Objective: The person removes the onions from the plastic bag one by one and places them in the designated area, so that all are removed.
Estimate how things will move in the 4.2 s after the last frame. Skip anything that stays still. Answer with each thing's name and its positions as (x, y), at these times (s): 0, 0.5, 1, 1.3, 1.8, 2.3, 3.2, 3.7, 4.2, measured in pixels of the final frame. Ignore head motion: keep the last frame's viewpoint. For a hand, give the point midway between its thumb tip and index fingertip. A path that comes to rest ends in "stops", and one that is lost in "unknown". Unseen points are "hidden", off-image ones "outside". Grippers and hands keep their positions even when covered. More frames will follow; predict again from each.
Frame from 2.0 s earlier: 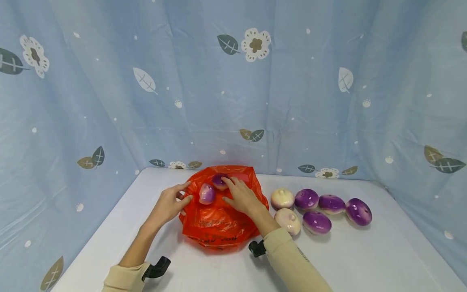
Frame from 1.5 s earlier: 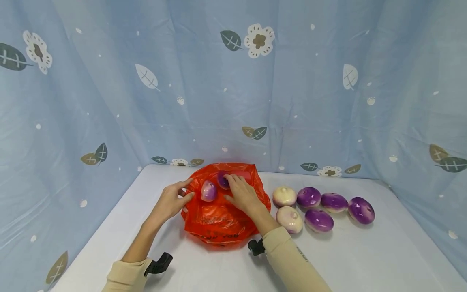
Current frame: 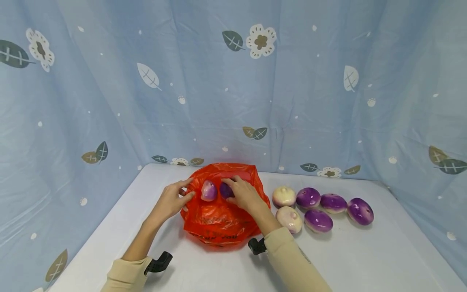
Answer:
dark purple onion: (228, 190) (230, 193) (237, 191) (246, 192) (265, 198) (298, 198) (344, 205) (345, 215) (345, 223)
right hand: (222, 191) (222, 194) (229, 194) (240, 193) (262, 200) (297, 201) (345, 208) (344, 217) (343, 225)

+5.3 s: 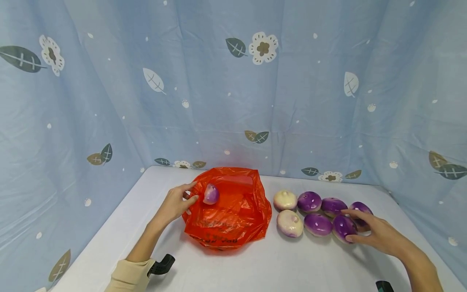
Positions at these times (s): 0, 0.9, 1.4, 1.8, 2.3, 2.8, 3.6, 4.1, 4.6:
right hand: (346, 229) (345, 221) (332, 218) (317, 220) (298, 216) (272, 214) (244, 219) (230, 219) (218, 210)

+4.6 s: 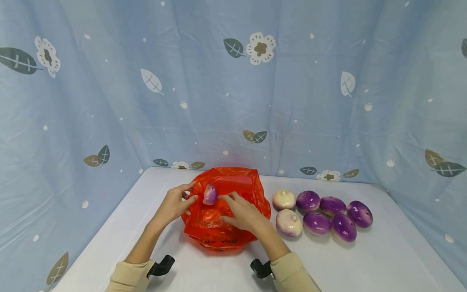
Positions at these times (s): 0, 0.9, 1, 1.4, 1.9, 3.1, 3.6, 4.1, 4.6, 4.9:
light purple and white onion: (210, 195) (210, 195) (210, 195) (210, 196) (213, 196) (222, 205) (228, 207) (236, 207) (254, 206) (267, 205)
right hand: (217, 210) (206, 200) (205, 201) (206, 203) (208, 201) (216, 208) (221, 210) (231, 210) (249, 209) (264, 208)

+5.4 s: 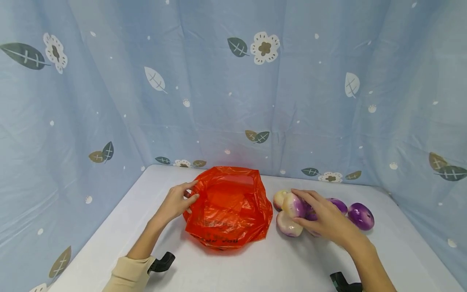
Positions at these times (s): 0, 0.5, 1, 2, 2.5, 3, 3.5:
light purple and white onion: (295, 206) (325, 208) (351, 210) (373, 228) (372, 236) stops
right hand: (294, 208) (325, 209) (352, 212) (372, 228) (371, 234) stops

